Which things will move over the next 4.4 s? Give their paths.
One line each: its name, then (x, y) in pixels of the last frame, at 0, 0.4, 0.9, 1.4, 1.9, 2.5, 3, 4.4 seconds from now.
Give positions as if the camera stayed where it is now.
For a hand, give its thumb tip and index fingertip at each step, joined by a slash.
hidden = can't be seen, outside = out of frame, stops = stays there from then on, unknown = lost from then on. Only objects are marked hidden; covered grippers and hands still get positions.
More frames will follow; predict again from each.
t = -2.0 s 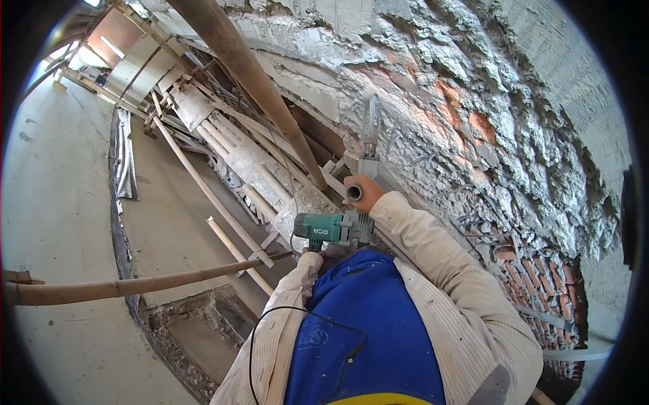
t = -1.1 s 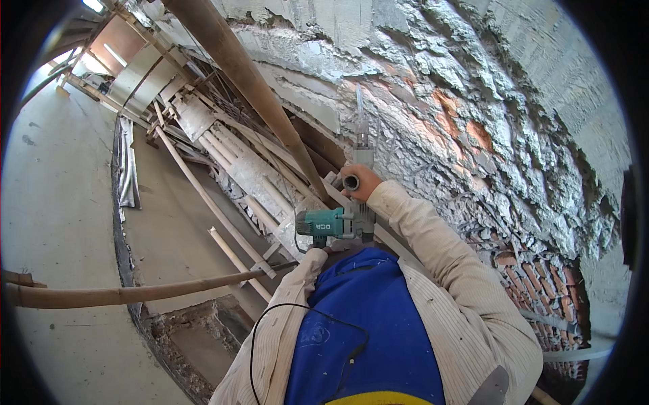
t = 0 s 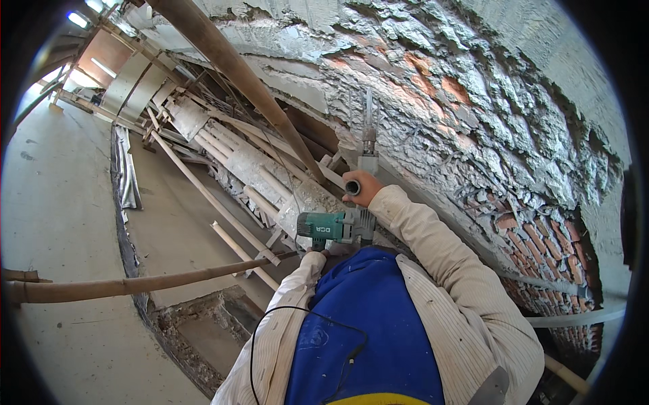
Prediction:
right hand: (343, 197)/(353, 184) (345, 199)/(349, 184) (343, 187)/(354, 175) (343, 189)/(348, 172) (341, 189)/(349, 177) (341, 189)/(351, 176) (340, 189)/(345, 175) (343, 200)/(343, 185)

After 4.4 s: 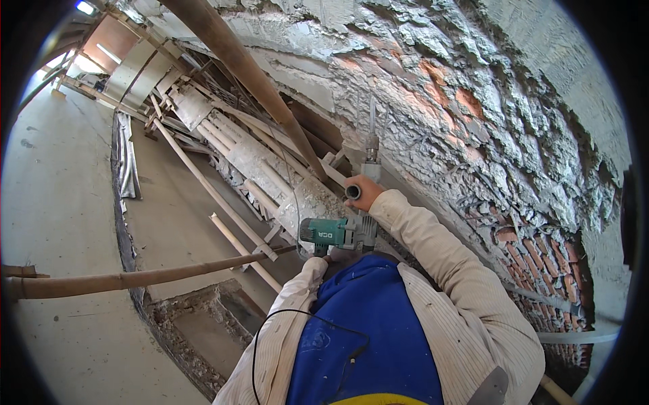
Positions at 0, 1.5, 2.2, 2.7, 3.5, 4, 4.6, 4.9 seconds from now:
green and gray electric demolition hammer: (354, 232) (354, 228) (355, 221) (355, 213) (356, 224) (357, 220) (356, 215) (355, 213)
left hand: (328, 258)/(319, 256) (328, 255)/(319, 253) (330, 249)/(320, 248) (328, 243)/(319, 242) (327, 253)/(319, 251) (328, 250)/(319, 247) (329, 244)/(321, 244) (333, 243)/(318, 242)
right hand: (346, 205)/(346, 189) (346, 200)/(347, 182) (346, 193)/(351, 177) (349, 190)/(350, 170) (344, 195)/(354, 181) (347, 191)/(357, 176) (348, 188)/(353, 174) (347, 184)/(355, 171)

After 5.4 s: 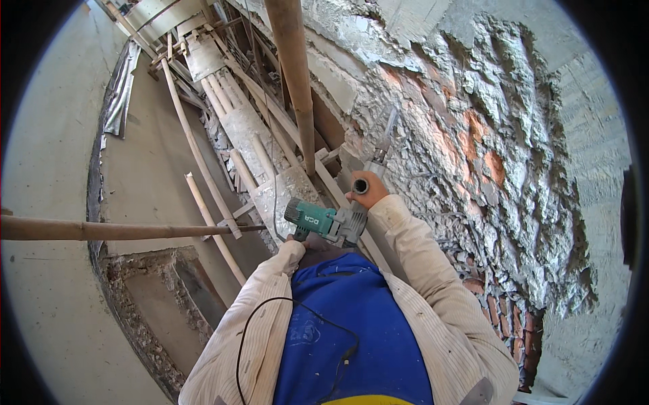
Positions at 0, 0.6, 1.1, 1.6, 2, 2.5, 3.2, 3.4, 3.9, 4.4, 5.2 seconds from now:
green and gray electric demolition hammer: (343, 223) (340, 222) (338, 229) (341, 225) (342, 218) (338, 227) (336, 246) (337, 249) (338, 244) (345, 241) (345, 236)
left hand: (306, 246)/(293, 240) (305, 239)/(293, 233) (305, 249)/(292, 242) (308, 245)/(295, 238) (306, 238)/(297, 236) (306, 248)/(293, 240) (302, 259)/(289, 250) (294, 254)/(293, 254) (303, 257)/(290, 247) stops
right hand: (347, 197)/(357, 185) (343, 196)/(350, 176) (339, 198)/(351, 187) (342, 193)/(357, 183) (342, 192)/(350, 171) (339, 200)/(353, 189) (341, 231)/(351, 219) (341, 236)/(354, 226) (342, 225)/(357, 217) (348, 219)/(362, 207) (351, 219)/(368, 210)

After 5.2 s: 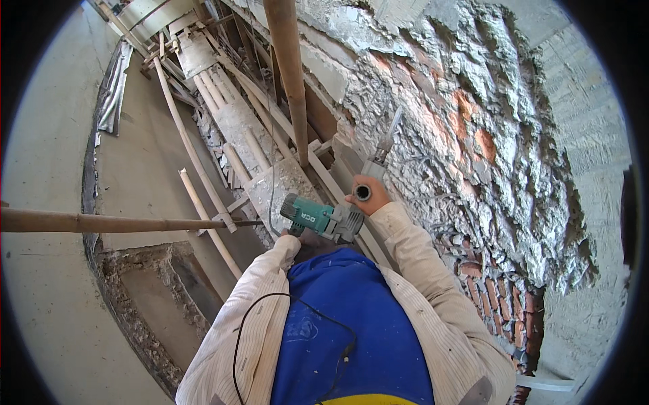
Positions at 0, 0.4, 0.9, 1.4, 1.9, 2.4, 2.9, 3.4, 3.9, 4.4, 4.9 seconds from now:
green and gray electric demolition hammer: (340, 221) (338, 219) (336, 217) (335, 215) (335, 233) (337, 233) (340, 228) (338, 223) stops
right hand: (345, 200)/(362, 190) (345, 196)/(359, 191) (343, 195)/(358, 188) (342, 191)/(355, 182) (345, 213)/(358, 203) (348, 213)/(363, 207) (348, 207)/(361, 198) (347, 202)/(361, 195) stops

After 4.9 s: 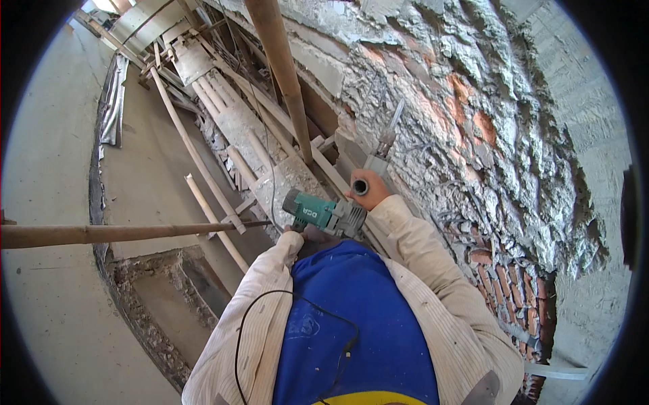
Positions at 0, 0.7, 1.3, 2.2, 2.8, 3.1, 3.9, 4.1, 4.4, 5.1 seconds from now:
green and gray electric demolition hammer: (342, 215) (342, 216) (343, 215) (343, 218) (341, 221) (339, 226) (340, 244) (342, 245) (338, 242) (336, 242)
left hand: (305, 236)/(291, 228) (306, 234)/(293, 229) (308, 235)/(296, 228) (310, 239)/(299, 232) (305, 240)/(295, 232) (303, 244)/(292, 237) (302, 256)/(292, 247) (303, 251)/(299, 247) (296, 252)/(294, 248) (302, 259)/(295, 252)
right hand: (345, 193)/(359, 186) (344, 193)/(359, 185) (343, 192)/(360, 184) (343, 191)/(361, 187) (340, 186)/(360, 187) (338, 194)/(358, 194) (345, 229)/(363, 225) (347, 229)/(365, 227) (348, 225)/(366, 222) (334, 206)/(352, 204)

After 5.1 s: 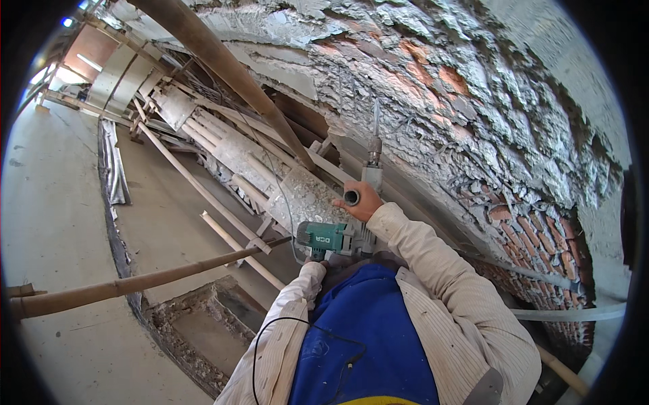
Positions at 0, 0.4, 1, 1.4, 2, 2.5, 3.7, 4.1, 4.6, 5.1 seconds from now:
green and gray electric demolition hammer: (352, 238) (355, 234) (375, 235) (380, 231) (385, 228) (386, 238) (383, 229) (382, 222) (381, 221) (385, 233)
left hand: (326, 263)/(319, 258) (329, 260)/(321, 255) (349, 263)/(336, 261) (355, 260)/(339, 258) (360, 258)/(346, 257) (360, 267)/(345, 266) (357, 258)/(343, 256) (360, 250)/(346, 250) (359, 253)/(345, 252) (360, 261)/(347, 259)
right hand: (334, 203)/(350, 197) (337, 200)/(357, 195) (361, 208)/(379, 200) (366, 203)/(384, 195) (369, 200)/(387, 193) (370, 212)/(389, 204) (367, 200)/(385, 194) (364, 191)/(381, 183) (365, 190)/(381, 183) (368, 205)/(386, 198)

